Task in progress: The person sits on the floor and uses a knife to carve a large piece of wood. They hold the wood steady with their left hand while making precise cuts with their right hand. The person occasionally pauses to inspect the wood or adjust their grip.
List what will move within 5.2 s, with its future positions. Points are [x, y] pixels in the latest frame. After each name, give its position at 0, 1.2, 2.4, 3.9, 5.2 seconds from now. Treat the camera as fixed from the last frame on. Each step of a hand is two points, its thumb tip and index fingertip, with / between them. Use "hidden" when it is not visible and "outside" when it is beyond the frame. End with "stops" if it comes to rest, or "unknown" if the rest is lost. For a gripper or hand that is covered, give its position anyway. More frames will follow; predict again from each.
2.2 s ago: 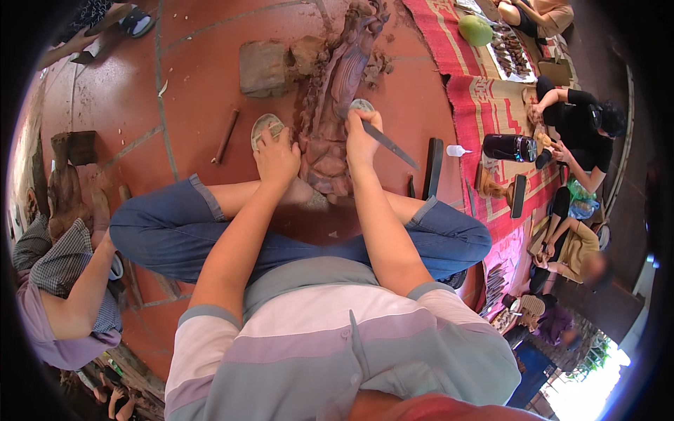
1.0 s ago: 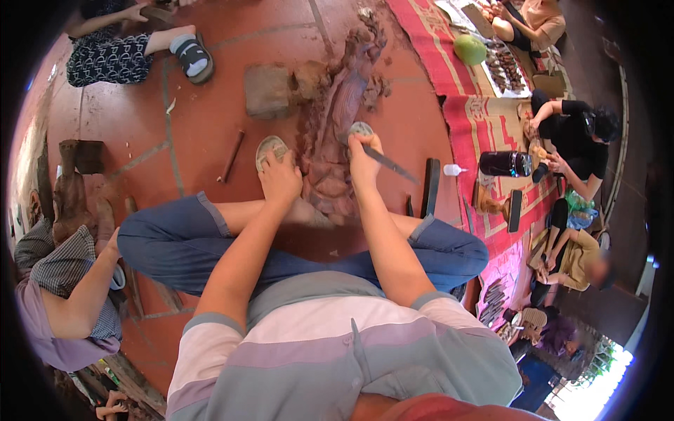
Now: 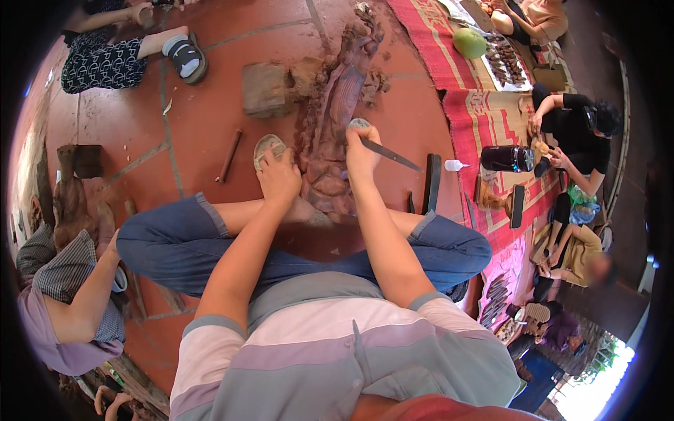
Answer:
long dark carving knife: [383, 152] [380, 148] [379, 143] [365, 147] [371, 143]

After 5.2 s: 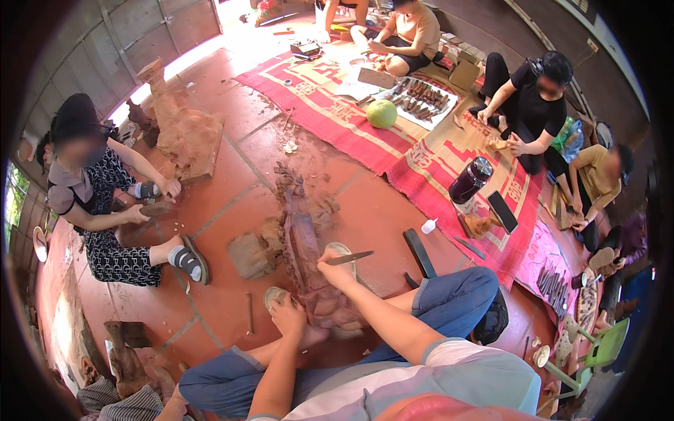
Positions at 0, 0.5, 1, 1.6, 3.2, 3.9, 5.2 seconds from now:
long dark carving knife: [345, 258] [337, 266] [335, 263] [346, 263] [369, 281] [356, 274] [358, 275]
left hand: [297, 304]/[287, 294] [298, 306]/[287, 295] [298, 304]/[287, 294] [299, 304]/[289, 294] [302, 310]/[292, 298] [298, 307]/[288, 297] [183, 358]/[180, 371]
right hand: [318, 262]/[322, 263] [314, 265]/[316, 264] [316, 263]/[318, 263] [318, 264]/[319, 263] [335, 275]/[340, 275] [330, 269]/[332, 270] [337, 265]/[341, 269]

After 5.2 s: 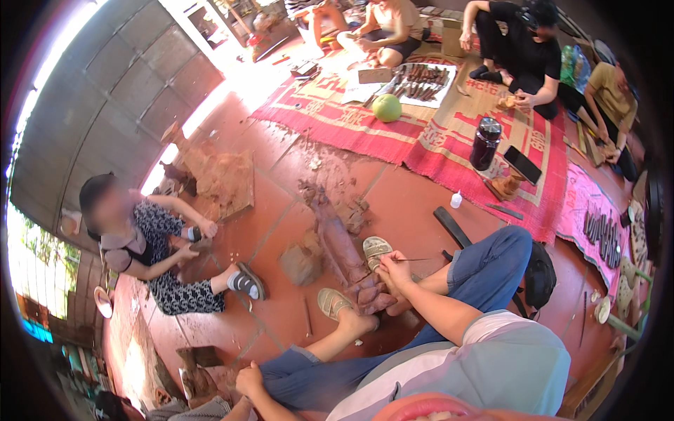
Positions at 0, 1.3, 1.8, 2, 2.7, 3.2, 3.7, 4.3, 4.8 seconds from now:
long dark carving knife: [402, 261] [394, 257] [392, 259] [388, 259] [417, 256] [403, 259] [381, 252] [380, 255] [378, 247]
left hand: [251, 363]/[249, 375] [326, 321]/[321, 328] [337, 303]/[334, 310] [365, 275]/[352, 285] [361, 376]/[442, 384] [350, 301]/[337, 303] stops
right hand: [381, 256]/[385, 259] [376, 255]/[380, 259] [378, 256]/[382, 259] [375, 257]/[377, 260] [395, 253]/[398, 256] [375, 262]/[380, 262] [360, 257]/[364, 254] stops

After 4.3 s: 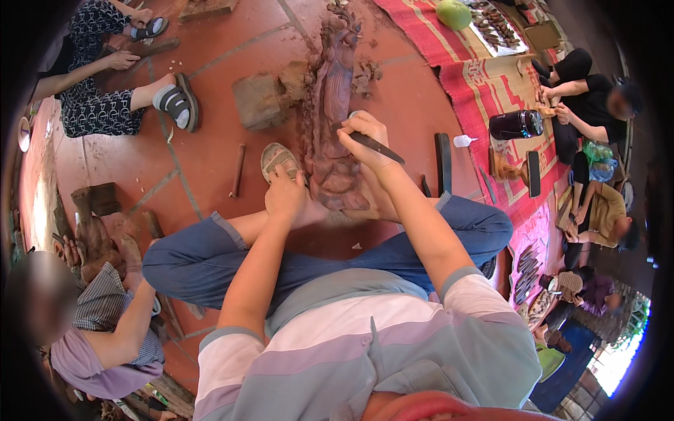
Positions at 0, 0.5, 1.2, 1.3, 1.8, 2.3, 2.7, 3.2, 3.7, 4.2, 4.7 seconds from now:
long dark carving knife: [371, 143] [375, 133] [384, 129] [389, 127] [385, 128] [388, 126] [388, 127] [393, 134] [390, 127] stops

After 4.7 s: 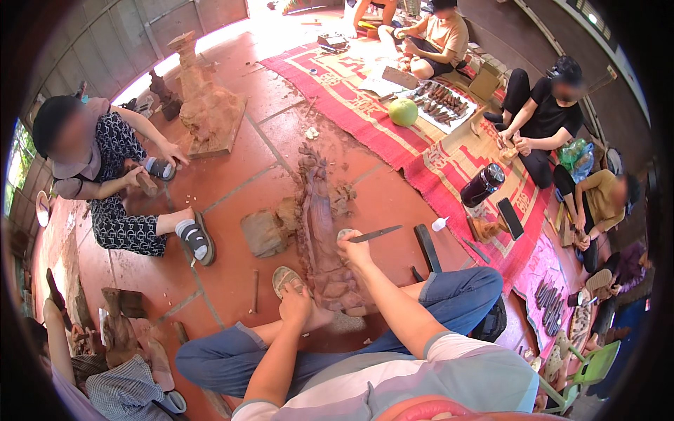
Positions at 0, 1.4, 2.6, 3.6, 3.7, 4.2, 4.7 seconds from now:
long dark carving knife: [371, 235] [358, 241] [359, 246] [363, 240] [355, 245] [360, 243] [360, 241]
right hand: [335, 240]/[343, 239] [327, 241]/[333, 241] stops

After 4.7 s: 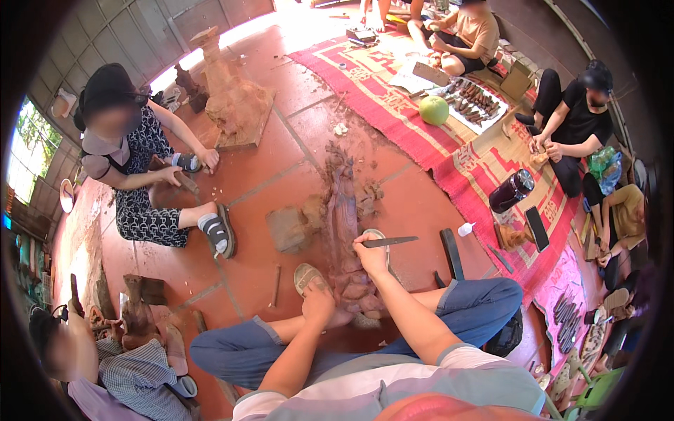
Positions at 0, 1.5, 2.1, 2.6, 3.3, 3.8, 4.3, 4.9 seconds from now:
long dark carving knife: [385, 242] [395, 263] [387, 264] [388, 272] [387, 256] [401, 261] [407, 260] [402, 257]
left hand: [329, 290]/[315, 287] [324, 288]/[310, 287] [322, 287]/[306, 283] [311, 287]/[305, 288] [373, 303]/[374, 315] unknown
right hand: [357, 244]/[359, 244] [367, 254]/[373, 253] [363, 253]/[367, 253] [366, 246]/[369, 251] [371, 246]/[369, 248] [381, 248]/[381, 250] [386, 250]/[387, 254] [380, 254]/[382, 255]

